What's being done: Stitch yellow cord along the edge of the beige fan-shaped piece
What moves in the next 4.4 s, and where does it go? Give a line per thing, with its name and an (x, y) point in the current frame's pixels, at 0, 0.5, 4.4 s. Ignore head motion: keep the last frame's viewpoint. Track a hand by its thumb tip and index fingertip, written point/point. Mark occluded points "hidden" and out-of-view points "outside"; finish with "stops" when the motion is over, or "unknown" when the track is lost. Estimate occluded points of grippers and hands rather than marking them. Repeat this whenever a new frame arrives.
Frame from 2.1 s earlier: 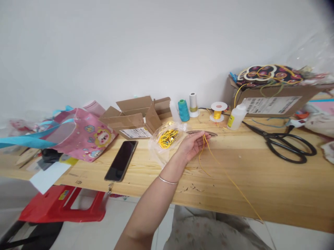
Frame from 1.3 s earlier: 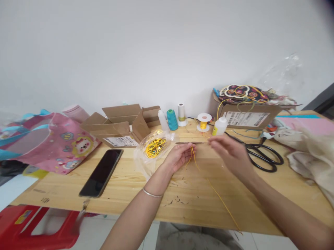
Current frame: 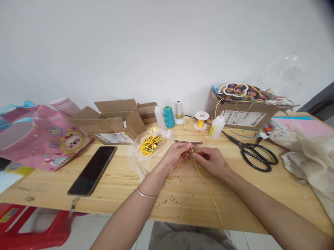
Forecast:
length of yellow cord: (204, 181) (205, 182) (211, 184)

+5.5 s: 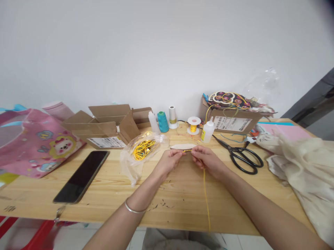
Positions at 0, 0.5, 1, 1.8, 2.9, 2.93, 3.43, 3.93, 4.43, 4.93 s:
length of yellow cord: (205, 184) (206, 184) (210, 184) (209, 176) (211, 182) (211, 181) (210, 181) (209, 186) stops
left hand: (185, 152)/(187, 155) (184, 151)/(187, 151) (184, 155)/(186, 156) (186, 159)/(188, 161) (185, 158)/(188, 159) (185, 158)/(188, 159) (184, 156)/(187, 157) (185, 156)/(188, 158) (183, 156)/(185, 159) (188, 156)/(189, 160)
right hand: (192, 151)/(193, 154) (189, 151)/(186, 153) (190, 150)/(189, 153) (191, 157)/(187, 158) (189, 156)/(189, 162) (189, 157)/(189, 161) (191, 152)/(188, 158) (186, 162)/(184, 167) (193, 155)/(187, 157) (189, 158)/(184, 155)

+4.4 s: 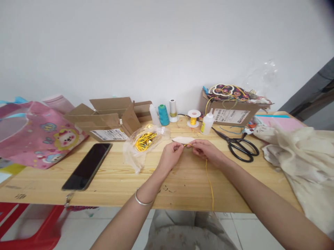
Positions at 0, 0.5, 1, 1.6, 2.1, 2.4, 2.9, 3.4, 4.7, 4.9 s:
length of yellow cord: (208, 174) (207, 176) (201, 174) (199, 176) (197, 178) (198, 178) (221, 169) (206, 182) (209, 177) (209, 176)
left hand: (184, 146)/(185, 149) (189, 146)/(189, 150) (187, 146)/(186, 147) (186, 146)/(184, 146) (187, 146)/(183, 141) (187, 149)/(185, 145) (184, 150)/(183, 144) (183, 150)/(182, 145) (184, 151)/(186, 155) (184, 152)/(188, 152)

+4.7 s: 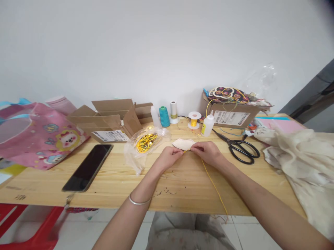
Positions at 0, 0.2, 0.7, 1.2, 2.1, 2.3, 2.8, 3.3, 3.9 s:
beige fan-shaped piece: (184, 144) (184, 144) (184, 142) (183, 142) (184, 142) (184, 142) (185, 141) (184, 141) (192, 146)
left hand: (185, 153)/(187, 157) (185, 154)/(189, 154) (185, 151)/(191, 148) (188, 150)/(191, 152) (188, 147)/(191, 154) (188, 147)/(189, 154) (188, 146)/(191, 149) (186, 143)/(186, 149) (188, 146)/(189, 145)
right hand: (192, 148)/(191, 151) (191, 146)/(190, 149) (191, 143)/(190, 145) (192, 142)/(191, 144) (194, 139)/(192, 143) (195, 138)/(193, 141) (193, 142)/(190, 149) (189, 148)/(187, 153) (193, 142)/(190, 144)

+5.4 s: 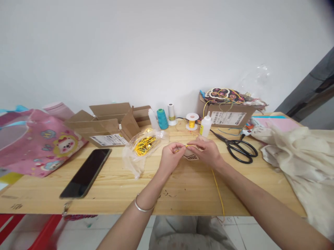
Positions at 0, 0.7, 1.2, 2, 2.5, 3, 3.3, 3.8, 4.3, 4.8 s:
beige fan-shaped piece: (190, 154) (196, 147) (191, 136) (194, 145) stops
left hand: (186, 148)/(186, 150) (191, 141)/(193, 143) (187, 143)/(188, 144) (192, 147)/(192, 148) (191, 146)/(190, 146) (190, 147)/(190, 148) (188, 147)/(188, 147) (188, 146)/(189, 146) (189, 147)/(189, 148) (188, 146)/(187, 145)
right hand: (189, 147)/(187, 144) (196, 141)/(194, 141) (195, 141)/(192, 141) (195, 140)/(193, 142) (195, 138)/(194, 142) (193, 140)/(192, 144) (192, 141)/(191, 143) stops

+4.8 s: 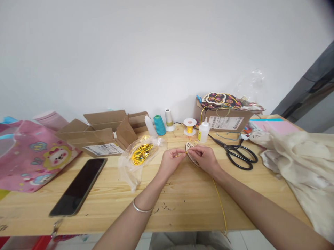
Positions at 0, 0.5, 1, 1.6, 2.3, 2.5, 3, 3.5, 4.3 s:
left hand: (186, 154)/(186, 152) (187, 155)/(186, 154) (186, 153)/(185, 153) (186, 155)/(185, 156) (188, 155)/(190, 155) (188, 154)/(189, 156) (188, 154)/(190, 158) (188, 155)/(190, 158) (186, 153)/(186, 152)

